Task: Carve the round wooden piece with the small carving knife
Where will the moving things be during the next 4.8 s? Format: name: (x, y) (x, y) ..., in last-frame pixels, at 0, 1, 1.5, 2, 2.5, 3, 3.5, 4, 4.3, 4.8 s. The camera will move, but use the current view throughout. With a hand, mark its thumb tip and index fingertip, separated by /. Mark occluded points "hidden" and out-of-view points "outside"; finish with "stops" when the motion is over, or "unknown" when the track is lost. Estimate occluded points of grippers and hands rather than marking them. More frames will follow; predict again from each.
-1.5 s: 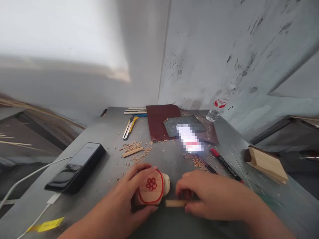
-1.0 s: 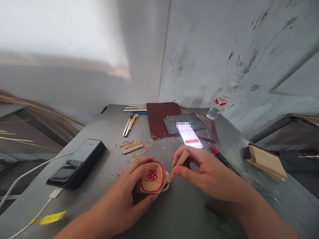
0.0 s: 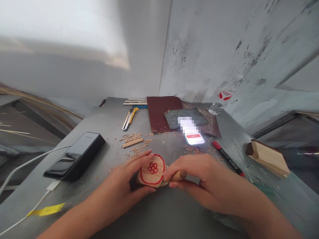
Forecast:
small carving knife with wooden handle: (175, 177) (175, 189) (179, 193) (176, 176) (182, 172) (180, 170) (186, 172) (181, 172) (181, 178) (184, 178)
right hand: (173, 183)/(165, 184) (174, 194)/(166, 200) (175, 200)/(172, 200) (173, 186)/(177, 188) (177, 180)/(178, 181) (177, 175)/(171, 176) (187, 179)/(172, 177) (182, 179)/(167, 178) (181, 185)/(165, 186) (184, 184)/(168, 185)

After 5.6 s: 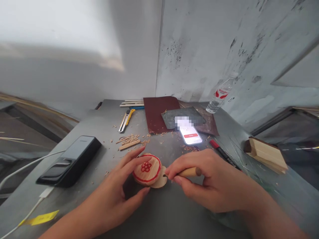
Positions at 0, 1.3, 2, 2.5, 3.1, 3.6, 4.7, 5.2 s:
small carving knife with wooden handle: (184, 173) (187, 169) (175, 180) (182, 166) (180, 163) (180, 159) (177, 157) (182, 156)
left hand: (145, 184)/(151, 159) (148, 183)/(151, 158) (150, 182)/(152, 156) (149, 181)/(153, 158) (147, 184)/(151, 156) (144, 184)/(149, 153) (143, 180)/(149, 154) (144, 185)/(153, 156)
right hand: (180, 178)/(167, 180) (179, 168)/(169, 176) (166, 181)/(167, 194) (170, 164)/(170, 180) (167, 160)/(170, 173) (167, 153)/(169, 171) (167, 150)/(166, 169) (170, 145)/(169, 158)

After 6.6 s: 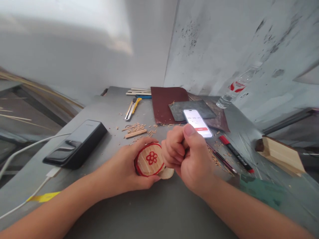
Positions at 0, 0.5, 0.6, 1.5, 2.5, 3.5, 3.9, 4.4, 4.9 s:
left hand: (157, 176)/(158, 145) (157, 178)/(158, 149) (157, 178)/(158, 148) (157, 177)/(158, 148) (157, 177)/(157, 147) (156, 177)/(158, 148) (156, 177)/(162, 145) (154, 177)/(164, 151) (155, 178)/(163, 145)
right hand: (185, 121)/(184, 157) (175, 120)/(174, 149) (174, 117)/(173, 144) (184, 111)/(182, 145) (175, 130)/(170, 164) (178, 119)/(176, 149) (182, 113)/(177, 145) (167, 142)/(166, 167) (192, 121)/(183, 154)

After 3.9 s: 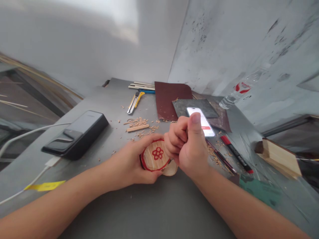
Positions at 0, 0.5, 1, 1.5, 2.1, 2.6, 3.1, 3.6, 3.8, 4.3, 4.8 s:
small carving knife with wooden handle: hidden hidden hidden (194, 147) (194, 144) (190, 152) (198, 151) (190, 152) (189, 152) (197, 149) (199, 147)
left hand: (158, 172)/(166, 141) (156, 172)/(168, 147) (158, 173)/(168, 141) (151, 164)/(169, 144) (156, 163)/(166, 145) (159, 160)/(163, 153) (158, 159)/(161, 152) (159, 158)/(162, 153) stops
right hand: (196, 108)/(185, 141) (180, 137)/(174, 163) (206, 117)/(191, 151) (204, 124)/(209, 149) (192, 120)/(199, 150) (196, 133)/(197, 159) (206, 130)/(208, 158) (194, 130)/(194, 157) (193, 131)/(193, 157) (203, 128)/(204, 154) (207, 123)/(210, 150)

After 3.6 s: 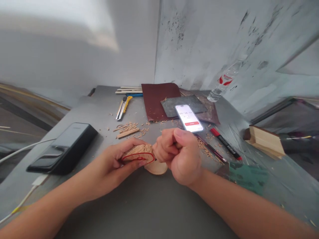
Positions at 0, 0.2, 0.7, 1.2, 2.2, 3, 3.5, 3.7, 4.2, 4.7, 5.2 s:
small carving knife with wooden handle: (170, 150) (169, 149) (175, 146) (176, 144) (174, 147) (180, 143) (177, 144) (175, 144) (173, 146) (172, 147) (179, 141)
left hand: (146, 159)/(150, 154) (147, 160)/(151, 151) (146, 160)/(150, 153) (148, 160)/(151, 154) (148, 160)/(150, 150) (148, 157)/(149, 150) (149, 157)/(149, 149) (150, 156)/(150, 149) stops
right hand: (171, 128)/(176, 153) (171, 129)/(175, 153) (178, 125)/(184, 149) (179, 121)/(188, 145) (178, 125)/(185, 149) (185, 121)/(192, 144) (180, 120)/(191, 145) (179, 123)/(187, 148) (177, 123)/(186, 148) (174, 122)/(180, 148) (175, 120)/(186, 146)

